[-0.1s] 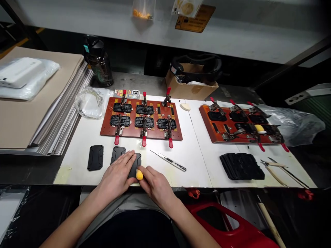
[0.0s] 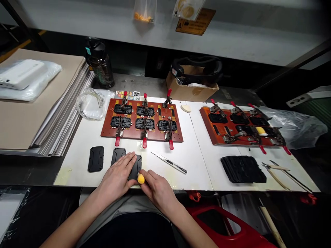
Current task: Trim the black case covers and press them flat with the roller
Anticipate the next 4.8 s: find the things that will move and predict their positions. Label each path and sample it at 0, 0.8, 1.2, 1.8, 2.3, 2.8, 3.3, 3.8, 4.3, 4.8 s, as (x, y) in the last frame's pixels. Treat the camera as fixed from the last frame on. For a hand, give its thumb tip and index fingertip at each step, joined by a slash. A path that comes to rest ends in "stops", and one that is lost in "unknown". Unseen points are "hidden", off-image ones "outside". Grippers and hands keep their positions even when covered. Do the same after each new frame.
yellow and white roller stick: (141, 178) (140, 164) (154, 160) (142, 161) (147, 170) (139, 166) (141, 173) (147, 185) (157, 179) (117, 170)
black case cover: (118, 157) (118, 157) (118, 157) (118, 157) (118, 157) (118, 157) (118, 157) (118, 157) (116, 162) (114, 166)
left hand: (132, 178)/(138, 156) (134, 179)/(138, 157) (134, 179)/(138, 157) (134, 179)/(138, 158) (134, 179)/(138, 158) (134, 181)/(137, 158) (134, 180)/(137, 158) (135, 181)/(138, 158) (119, 175)/(119, 156) (113, 178)/(118, 160)
right hand: (140, 179)/(136, 170) (141, 169)/(137, 164) (151, 161)/(149, 154) (143, 171)/(142, 171) (145, 175)/(146, 178) (142, 177)/(141, 177) (143, 175)/(140, 172) (145, 184)/(146, 187) (151, 181)/(151, 175) (120, 175)/(117, 171)

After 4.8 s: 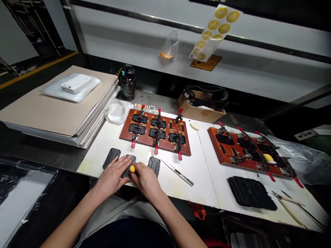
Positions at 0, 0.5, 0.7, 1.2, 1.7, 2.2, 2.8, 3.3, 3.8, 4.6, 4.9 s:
yellow and white roller stick: (132, 169) (139, 173) (131, 169) (130, 166) (132, 163) (135, 164) (136, 156) (154, 165) (117, 156) (113, 161) (113, 158)
black case cover: (128, 166) (127, 165) (126, 166) (126, 166) (126, 166) (126, 165) (126, 164) (139, 166) stops
left hand: (127, 175)/(134, 160) (128, 175)/(132, 157) (125, 174)/(131, 157) (124, 175)/(130, 158) (124, 175)/(130, 159) (125, 175)/(130, 159) (124, 175)/(130, 159) (136, 177)/(141, 160) (111, 168)/(114, 151) stops
right hand: (134, 173)/(132, 170) (136, 175)/(135, 170) (131, 171)/(130, 167) (131, 163)/(130, 162) (131, 162)/(131, 162) (132, 168)/(132, 168) (133, 164)/(133, 164) (151, 166)/(151, 164) (116, 161)/(117, 159) (115, 162)/(115, 161) (115, 157)/(116, 156)

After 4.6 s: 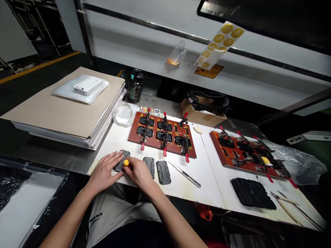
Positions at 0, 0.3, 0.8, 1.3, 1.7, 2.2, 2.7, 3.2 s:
yellow and white roller stick: (126, 163) (125, 160) (131, 151) (132, 167) (131, 164) (129, 166) (137, 200) (118, 131)
left hand: (123, 171)/(125, 155) (123, 171)/(125, 156) (123, 171)/(125, 156) (123, 171)/(125, 156) (123, 171)/(125, 156) (123, 171)/(125, 156) (134, 202)/(140, 188) (125, 132)/(116, 130)
right hand: (128, 164)/(128, 164) (128, 159)/(128, 158) (132, 155)/(131, 155) (129, 165)/(130, 166) (130, 165)/(131, 166) (130, 169)/(131, 169) (140, 209)/(138, 206) (201, 227)/(204, 228)

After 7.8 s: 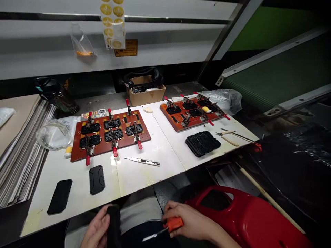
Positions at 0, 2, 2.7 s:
black case cover: (114, 225) (119, 173) (119, 173)
left hand: (110, 204)/(113, 195) (62, 132)/(60, 136) (34, 200)/(39, 194)
right hand: (173, 224)/(167, 217) (135, 183)/(136, 189) (32, 191)/(49, 194)

